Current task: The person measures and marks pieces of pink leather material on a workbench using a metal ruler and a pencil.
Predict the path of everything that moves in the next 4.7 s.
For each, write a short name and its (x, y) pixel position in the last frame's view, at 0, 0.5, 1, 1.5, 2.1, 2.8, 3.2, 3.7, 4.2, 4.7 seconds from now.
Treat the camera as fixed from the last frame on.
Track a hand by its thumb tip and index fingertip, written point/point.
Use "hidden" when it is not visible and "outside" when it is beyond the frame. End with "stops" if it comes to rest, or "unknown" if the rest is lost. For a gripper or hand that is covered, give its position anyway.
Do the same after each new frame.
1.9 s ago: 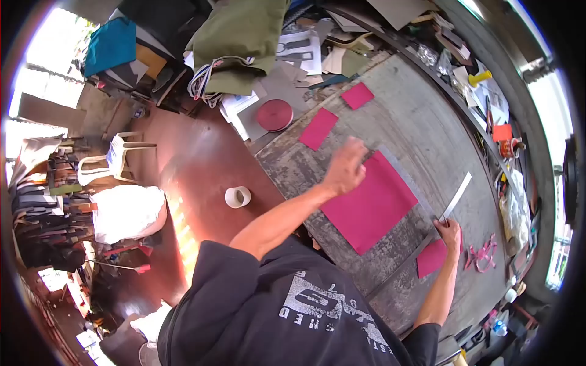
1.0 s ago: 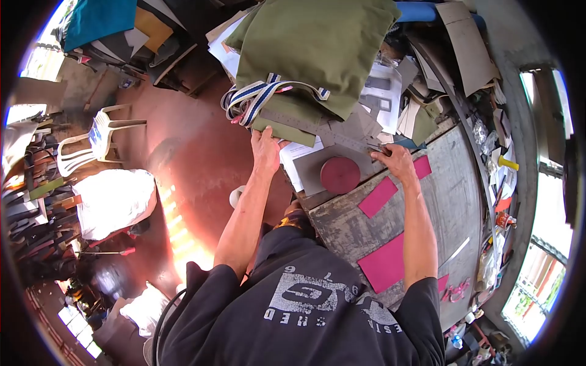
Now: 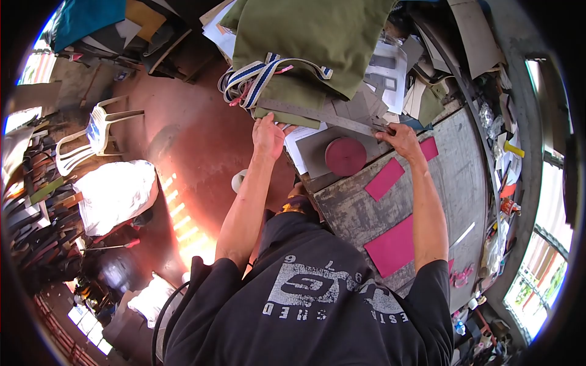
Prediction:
short metal ruler: (330, 118) (329, 118) (328, 120) (331, 120) (374, 137) (434, 253) (437, 239) (432, 242) stops
left hand: (272, 113)/(275, 104) (280, 111)/(276, 106) (279, 111)/(276, 108) (279, 111)/(276, 106) (273, 118)/(275, 115) (410, 249)/(419, 243) (422, 237)/(434, 227) stops
right hand: (377, 135)/(391, 135) (374, 135)/(387, 134) (372, 134)/(385, 133) (371, 134)/(385, 133) (406, 154)/(418, 151) (436, 280)/(437, 287) (444, 262)/(446, 266) (441, 262)/(443, 264) (436, 265)/(441, 265) (437, 266)/(441, 267)

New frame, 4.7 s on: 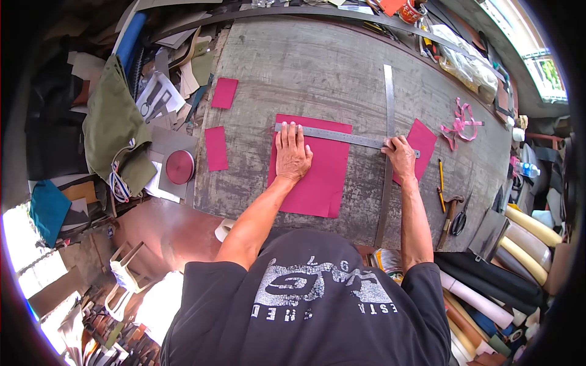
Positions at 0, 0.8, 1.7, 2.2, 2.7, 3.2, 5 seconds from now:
short metal ruler: (347, 138) (348, 139) (333, 187) (325, 189) stops
left hand: (307, 147)/(299, 126) (307, 147)/(300, 126) (323, 166)/(320, 146) (329, 164)/(331, 142) (329, 162)/(331, 140) (330, 167)/(331, 138) unknown
right hand: (384, 149)/(391, 145) (384, 147)/(391, 142) (343, 235)/(355, 235) (311, 232)/(321, 234) stops

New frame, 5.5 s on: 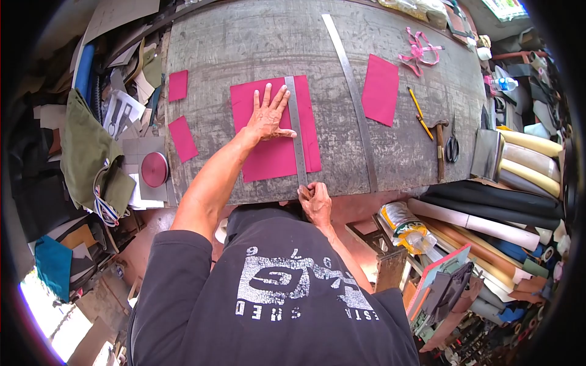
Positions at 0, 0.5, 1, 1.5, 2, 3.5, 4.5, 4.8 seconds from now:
short metal ruler: (297, 138) (298, 138) (299, 138) (295, 148) (292, 140) (287, 130) (294, 141) (296, 144)
small cutting knife with teal end: hidden hidden hidden (341, 174) (305, 84) (290, 74) (305, 174) (309, 175)
right hand: (301, 188)/(311, 188) (301, 189)/(312, 188) (300, 189)/(311, 189) (355, 156)/(348, 156) (315, 87)/(312, 82) (294, 74)/(295, 73) (309, 185)/(310, 175) (309, 185)/(311, 175)

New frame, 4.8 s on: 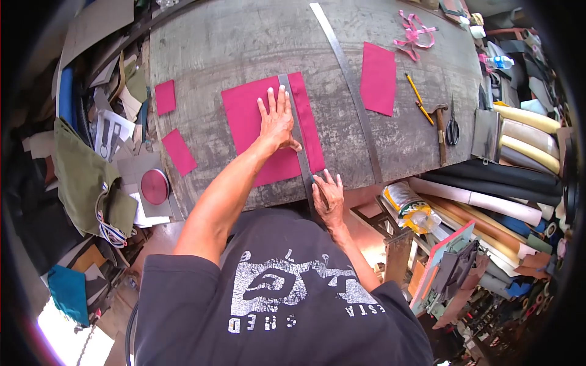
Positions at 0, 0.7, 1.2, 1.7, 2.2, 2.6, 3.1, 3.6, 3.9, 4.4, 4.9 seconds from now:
short metal ruler: (299, 151) (296, 146) (293, 142) (297, 152) (325, 143) (416, 128) (430, 105) stops
large pink leather sheet: (272, 129) (272, 129) (272, 129) (272, 129) (273, 128) (242, 128) (236, 126) stops
narrow pink leather strip: hidden (309, 128) (309, 128) (309, 128) (309, 128) (309, 128) (317, 122) (305, 146) (242, 165) (241, 254) (247, 280)
medium pink leather piece: (378, 79) (378, 79) (378, 79) (378, 79) (378, 79) (378, 79) (378, 79) (377, 77) (414, 80) (228, 119) (125, 120)
small cutting knife with teal end: (315, 180) (289, 75) hidden hidden hidden hidden (440, 134) hidden hidden hidden hidden
right hand: (315, 186)/(316, 177) (294, 75)/(293, 73) (292, 72)/(293, 71) (321, 183)/(323, 179) (319, 210)/(336, 190) (407, 181)/(418, 169) (408, 109)/(417, 93) (378, 88)/(389, 76) (415, 89)/(417, 74) (220, 143)/(211, 107) (181, 168)/(170, 151)

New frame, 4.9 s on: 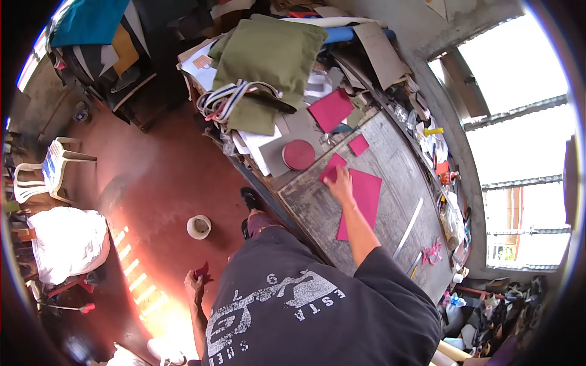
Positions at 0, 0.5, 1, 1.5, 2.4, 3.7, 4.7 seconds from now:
narrow pink leather strip: (201, 273) (165, 225) (151, 244) (82, 250) (54, 260) hidden hidden
small pink leather rectangle: (332, 168) (332, 111) hidden hidden hidden hidden hidden
left hand: (200, 276)/(197, 277) (153, 217)/(153, 218) (128, 241)/(130, 241) (57, 255)/(58, 256) (94, 241)/(100, 243) (128, 306)/(132, 303) unknown
right hand: (328, 177)/(339, 165) (331, 113)/(341, 110) (284, 132)/(289, 138) (129, 139)/(132, 140) (51, 183)/(52, 182) (91, 317)/(90, 315) outside

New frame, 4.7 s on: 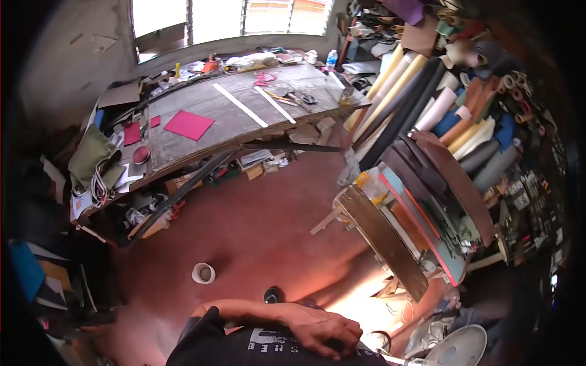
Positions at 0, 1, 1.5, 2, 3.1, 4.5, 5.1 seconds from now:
left hand: (338, 360)/(345, 355) (277, 109)/(282, 115) (196, 68)/(203, 68) (207, 55)/(220, 53) (157, 118)/(151, 117) (154, 134)/(148, 130) (170, 123)/(170, 122)
right hand: (341, 329)/(343, 329) (311, 181)/(311, 183) (275, 187)/(276, 190) (241, 129)/(243, 132) (205, 120)/(208, 113) (200, 117)/(201, 120) (197, 126)/(199, 130)

